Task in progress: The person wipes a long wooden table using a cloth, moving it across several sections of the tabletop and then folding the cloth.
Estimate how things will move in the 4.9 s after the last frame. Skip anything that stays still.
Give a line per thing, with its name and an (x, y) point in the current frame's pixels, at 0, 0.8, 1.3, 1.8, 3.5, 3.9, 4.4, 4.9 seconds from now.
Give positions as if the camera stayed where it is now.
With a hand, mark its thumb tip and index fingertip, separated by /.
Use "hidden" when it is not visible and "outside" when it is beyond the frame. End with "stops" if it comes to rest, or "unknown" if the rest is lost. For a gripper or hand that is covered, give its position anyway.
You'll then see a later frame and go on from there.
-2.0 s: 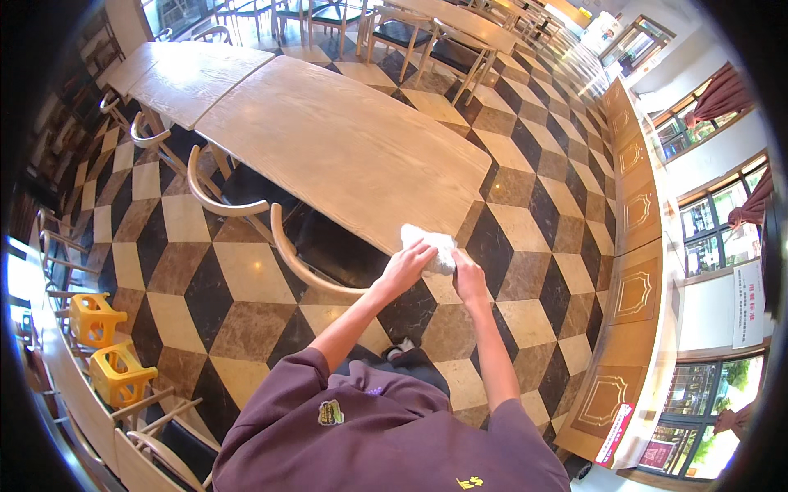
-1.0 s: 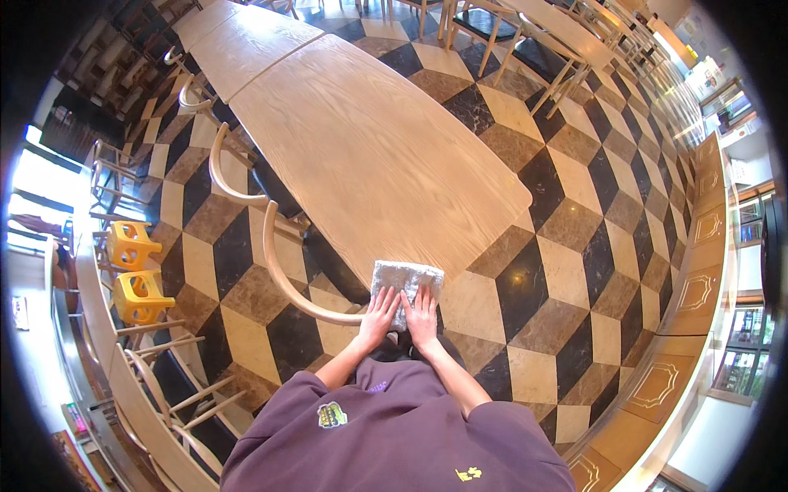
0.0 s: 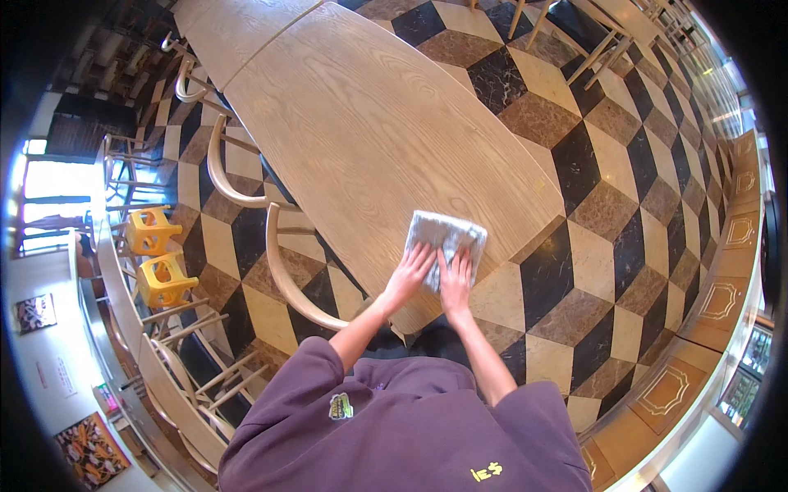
light grey cleaning cloth: (445, 248) (426, 220) (340, 180) (422, 282) (373, 217) (382, 199) (282, 99) (286, 116)
left hand: (421, 276)/(433, 253) (395, 225)/(412, 212) (317, 200)/(329, 180) (392, 295)/(411, 279) (351, 231)/(370, 218) (356, 203)/(373, 194) (261, 113)/(271, 98) (268, 132)/(278, 117)
right hand: (446, 269)/(441, 250) (407, 243)/(422, 213) (342, 194)/(338, 175) (412, 302)/(418, 282) (374, 244)/(375, 219) (365, 218)/(379, 195) (280, 111)/(283, 98) (287, 126)/(286, 113)

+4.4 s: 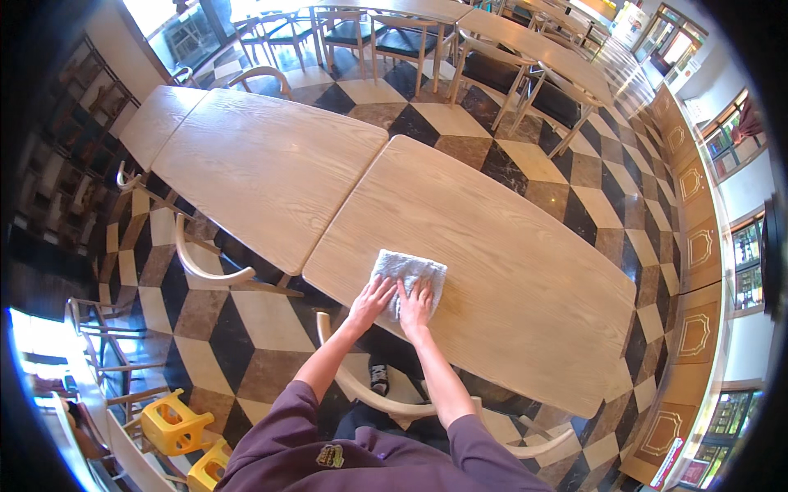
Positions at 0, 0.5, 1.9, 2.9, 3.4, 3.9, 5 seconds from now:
light grey cleaning cloth: (408, 283) (426, 304) (352, 308) (453, 336) (420, 306) (307, 219) (337, 269)
left hand: (382, 304)/(395, 284) (407, 327)/(419, 307) (324, 331)/(339, 311) (427, 356)/(448, 338) (388, 315)/(410, 305) (279, 236)/(293, 217) (310, 281)/(324, 268)
right hand: (405, 296)/(401, 280) (433, 315)/(423, 300) (352, 323)/(347, 306) (454, 360)/(455, 338) (407, 330)/(418, 307) (306, 235)/(307, 219) (331, 291)/(334, 268)

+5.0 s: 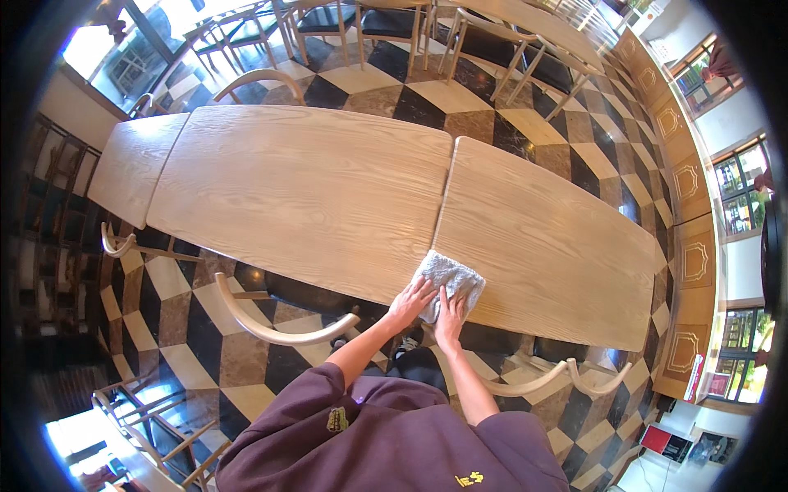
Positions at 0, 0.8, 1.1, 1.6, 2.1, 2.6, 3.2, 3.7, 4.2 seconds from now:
light grey cleaning cloth: (447, 285) (291, 255) (325, 258) (419, 270) (415, 270) (401, 247) (367, 230) (375, 207) (345, 223)
left hand: (422, 305)/(436, 288) (276, 285)/(282, 260) (312, 291)/(318, 267) (396, 293)/(415, 273) (335, 278)/(346, 259) (273, 249)/(276, 229) (268, 247)/(266, 229) stops
right hand: (445, 308)/(444, 285) (300, 268)/(289, 254) (336, 272)/(324, 259) (409, 301)/(424, 270) (399, 263)/(425, 254) (402, 238)/(417, 235) (364, 226)/(370, 209) (373, 199)/(384, 185) (344, 217)/(345, 199)

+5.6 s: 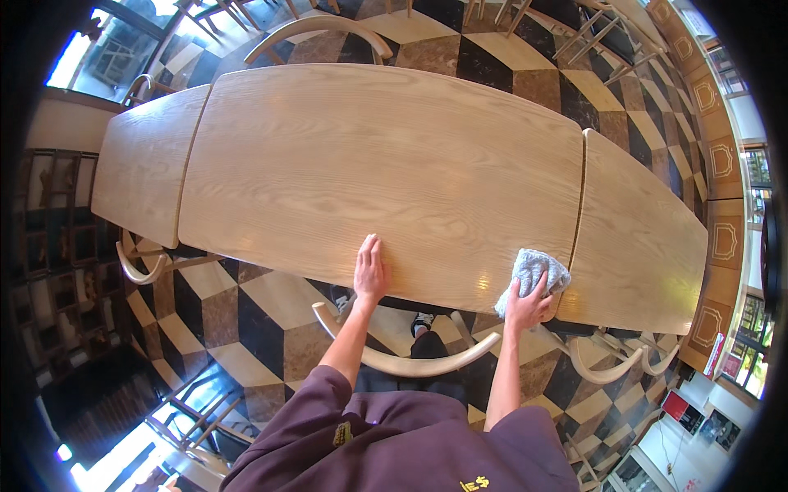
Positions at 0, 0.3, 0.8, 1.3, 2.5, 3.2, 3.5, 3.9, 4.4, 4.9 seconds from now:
light grey cleaning cloth: (534, 282) (437, 261) (313, 240) (451, 267) (292, 228) (273, 203) (247, 219) (401, 202) (304, 147) (291, 160)
left hand: (383, 262)/(378, 239) (358, 261)/(355, 238) (285, 248)/(258, 228) (296, 254)/(261, 227) (230, 238)/(223, 214) (227, 252)/(221, 225) (231, 251)/(228, 224) (238, 252)/(230, 223) stops
right hand: (518, 282)/(547, 273) (416, 265)/(445, 250) (314, 262)/(311, 233) (438, 272)/(465, 258) (294, 253)/(292, 225) (267, 221)/(269, 195) (247, 244)/(238, 216) (390, 212)/(412, 184) (296, 164)/(300, 133) (292, 183)/(288, 152)

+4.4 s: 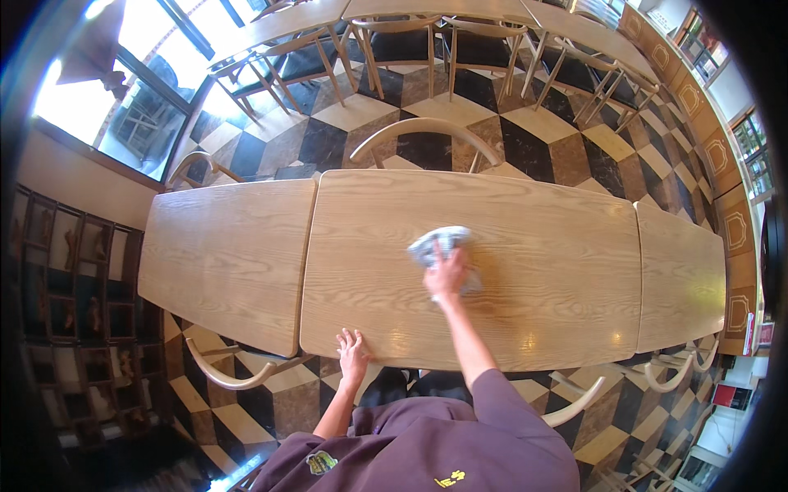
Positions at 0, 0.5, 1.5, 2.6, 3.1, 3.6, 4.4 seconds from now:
light grey cleaning cloth: (442, 255) (431, 268) (408, 316) (370, 310) (374, 320) (464, 335) (320, 322)
left hand: (370, 358)/(358, 331) (371, 360)/(358, 333) (370, 357)/(348, 325) (325, 349)/(322, 327) (317, 352)/(310, 328) (310, 340)/(306, 324) (306, 332)/(312, 330)
right hand: (434, 270)/(437, 241) (432, 288)/(428, 260) (410, 337)/(399, 314) (356, 320)/(368, 300) (375, 341)/(369, 317) (451, 336)/(475, 325) (319, 343)/(314, 318)

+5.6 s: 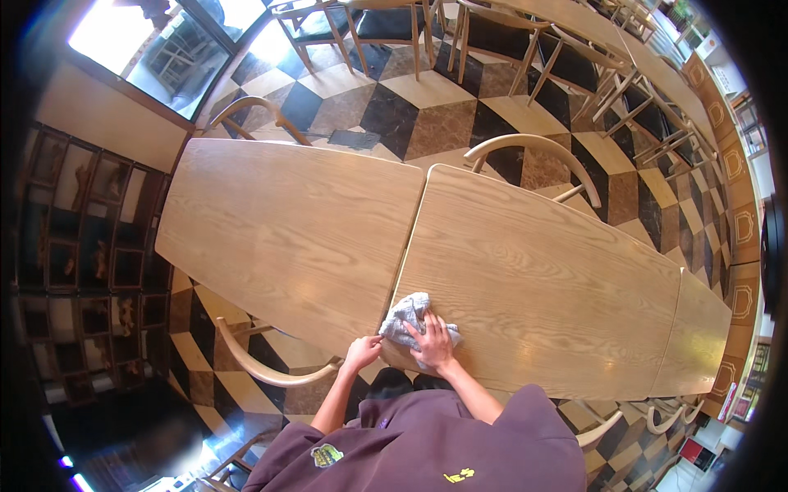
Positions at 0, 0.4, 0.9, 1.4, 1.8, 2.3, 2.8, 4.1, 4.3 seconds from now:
light grey cleaning cloth: (412, 322) (434, 211) (446, 242) (482, 339) (493, 301) (526, 229) (559, 225) (453, 294) (456, 311)
left hand: (379, 345)/(383, 338) (386, 342)/(384, 345) (407, 331)/(404, 310) (460, 315)/(472, 287) (459, 266)/(472, 233) (460, 270)/(464, 228) (451, 271)/(452, 220) (423, 325)/(429, 300) (414, 341)/(422, 318)
right hand: (412, 347)/(405, 323) (425, 227)/(429, 198) (437, 258)/(444, 230) (466, 351)/(483, 328) (483, 320)/(495, 290) (513, 236)/(531, 214) (551, 234)/(564, 213) (440, 308)/(448, 286) (448, 329)/(452, 305)

